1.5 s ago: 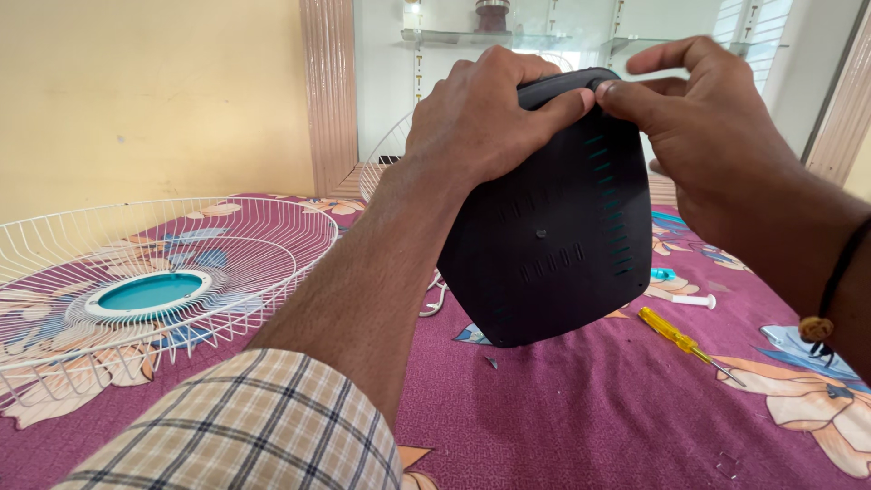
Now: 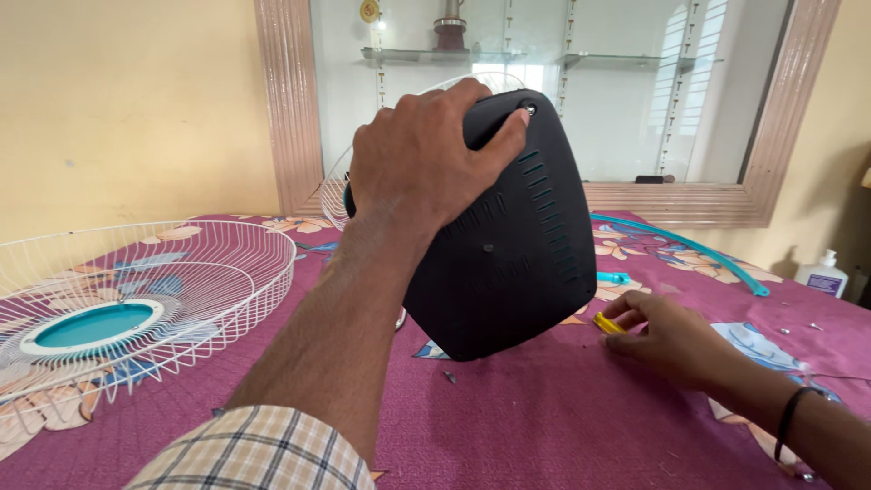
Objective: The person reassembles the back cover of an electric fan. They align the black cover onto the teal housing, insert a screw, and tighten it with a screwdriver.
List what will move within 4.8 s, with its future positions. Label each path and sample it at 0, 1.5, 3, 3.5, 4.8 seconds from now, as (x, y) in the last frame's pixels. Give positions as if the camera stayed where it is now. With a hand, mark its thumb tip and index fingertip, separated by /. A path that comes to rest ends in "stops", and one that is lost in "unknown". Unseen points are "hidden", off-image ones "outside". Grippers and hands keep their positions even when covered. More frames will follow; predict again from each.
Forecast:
yellow-handled screwdriver: (612, 327) (669, 170) (650, 151) (631, 151) (652, 130)
left hand: (523, 121)/(478, 114) (519, 122)/(481, 113) (528, 121)/(496, 112) stops
right hand: (605, 339)/(608, 321) (728, 126)/(701, 163) (664, 150)/(654, 139) (641, 150)/(633, 138) (664, 125)/(653, 109)

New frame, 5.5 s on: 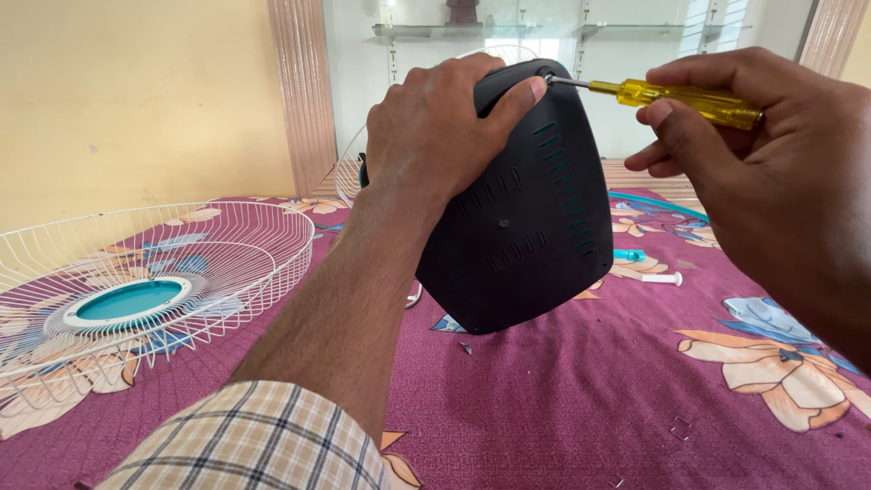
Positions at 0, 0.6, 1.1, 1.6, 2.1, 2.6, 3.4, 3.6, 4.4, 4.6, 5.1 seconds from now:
yellow-handled screwdriver: (659, 97) (661, 95) (661, 97) (652, 90) (674, 90) (664, 94) (647, 86) (650, 80) (672, 89) (650, 94) (685, 101)
left hand: (541, 89)/(503, 85) (543, 89)/(507, 84) (542, 87)/(508, 83) (543, 89)/(507, 84) (542, 88)/(503, 84) (543, 88)/(507, 87) (544, 87)/(510, 83) (552, 90)/(520, 85) (557, 93)/(523, 93) (557, 93)/(521, 88) (553, 91)/(517, 89)
right hand: (665, 105)/(661, 80) (663, 101)/(660, 80) (663, 103)/(656, 86) (674, 63)/(661, 122) (692, 79)/(674, 79) (667, 96)/(666, 75) (659, 74)/(664, 98) (660, 52)/(662, 35) (652, 84)/(664, 89) (669, 83)/(661, 123) (678, 107)/(674, 81)

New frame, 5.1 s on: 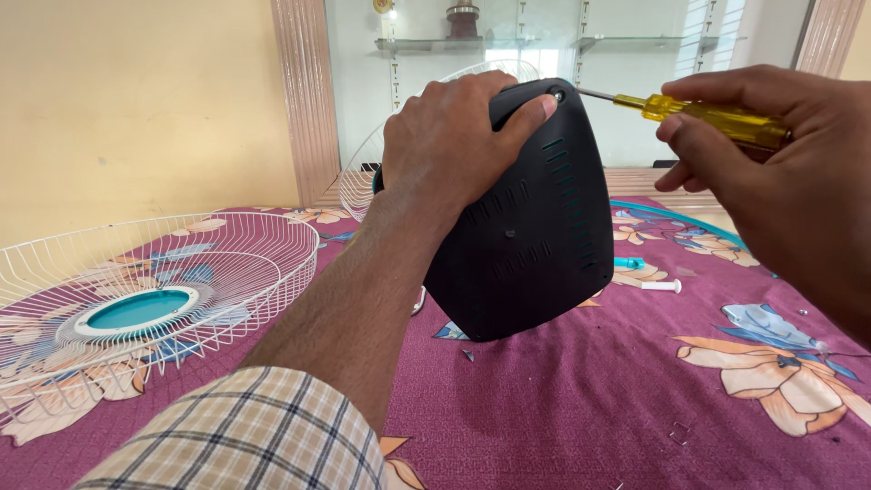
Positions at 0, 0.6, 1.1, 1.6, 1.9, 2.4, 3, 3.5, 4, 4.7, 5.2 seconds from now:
yellow-handled screwdriver: (680, 113) (663, 119) (656, 122) (653, 123) (637, 124) (674, 110) (660, 113) (652, 109) (684, 112) (654, 121) (650, 115)
right hand: (673, 119)/(670, 93) (654, 131)/(655, 101) (648, 132)/(641, 100) (642, 135)/(633, 101) (661, 119)/(653, 166) (675, 112)/(677, 106) (650, 127)/(648, 102) (649, 108)/(658, 114) (678, 109)/(687, 99) (643, 130)/(646, 106) (641, 113)/(644, 131)

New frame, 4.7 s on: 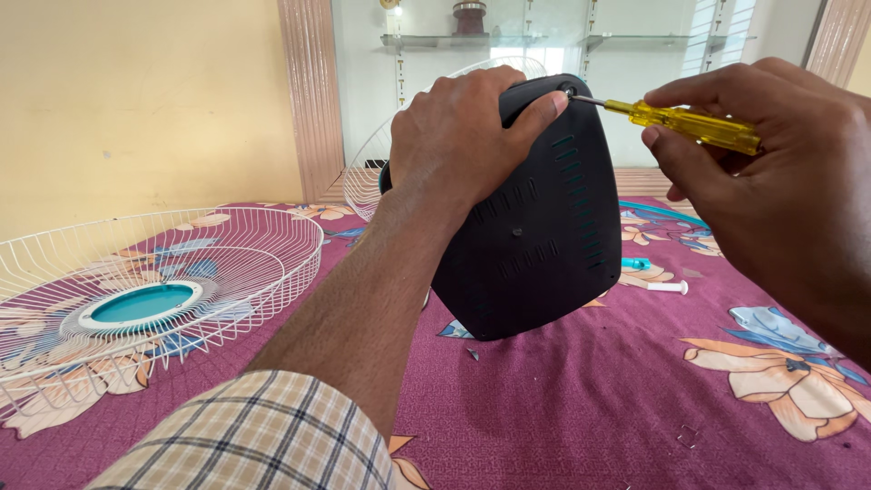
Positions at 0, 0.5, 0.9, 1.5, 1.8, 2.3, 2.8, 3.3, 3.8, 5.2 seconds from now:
yellow-handled screwdriver: (667, 118) (662, 113) (687, 108) (671, 118) (668, 118) (664, 107) (676, 116) (668, 119) (663, 107) (687, 127)
right hand: (656, 128)/(659, 103) (653, 110)/(655, 130) (712, 96)/(702, 120) (658, 133)/(664, 105) (655, 128)/(661, 95) (681, 88)/(671, 134) (661, 126)/(672, 105) (659, 135)/(659, 103) (651, 94)/(667, 99) (673, 142)/(687, 112)

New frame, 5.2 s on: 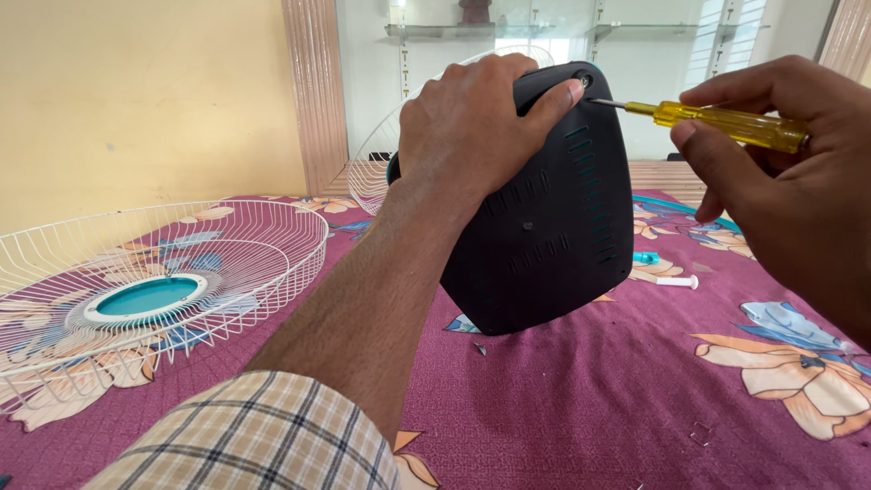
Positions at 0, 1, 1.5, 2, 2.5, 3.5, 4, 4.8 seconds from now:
yellow-handled screwdriver: (700, 118) (701, 110) (693, 110) (670, 85) (716, 91) (688, 114) (672, 88) (702, 104)
left hand: (581, 92)/(538, 85) (578, 93)/(536, 86) (581, 94)/(539, 85) (580, 92)/(543, 79) (579, 93)/(537, 86) (579, 93)/(534, 86) (572, 92)/(539, 82) (565, 76)/(535, 87)
right hand: (686, 133)/(700, 103) (690, 122)/(698, 91) (682, 123)/(689, 97) (677, 67)/(688, 97) (729, 82)/(720, 95) (687, 132)/(681, 101) (677, 78)/(689, 80) (704, 111)/(706, 88)

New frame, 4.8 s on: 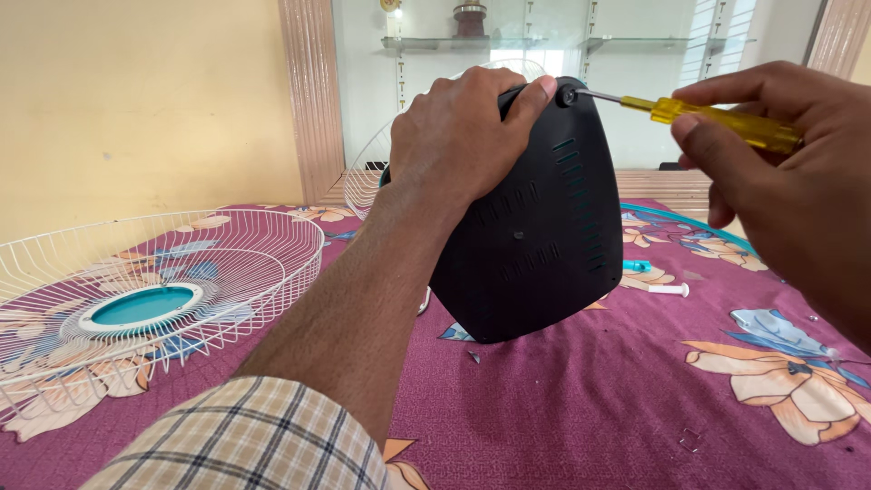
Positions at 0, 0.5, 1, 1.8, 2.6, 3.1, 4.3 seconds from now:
yellow-handled screwdriver: (690, 116) (679, 117) (668, 100) (652, 142) (649, 121) (648, 123) (643, 105)
small metal screw: (568, 95) (573, 96) (571, 96) (560, 93) (549, 92) (555, 94) (568, 96)
left hand: (557, 87)/(527, 97) (564, 91)/(524, 103) (557, 93)/(525, 92) (558, 103)/(511, 96) (543, 92)/(507, 101) (547, 90)/(510, 98) (553, 95)/(524, 95)
right hand: (691, 123)/(693, 101) (674, 123)/(674, 111) (663, 98)/(669, 96) (684, 124)/(646, 162) (640, 135)/(635, 95) (637, 138)/(635, 102) (653, 92)/(659, 136)

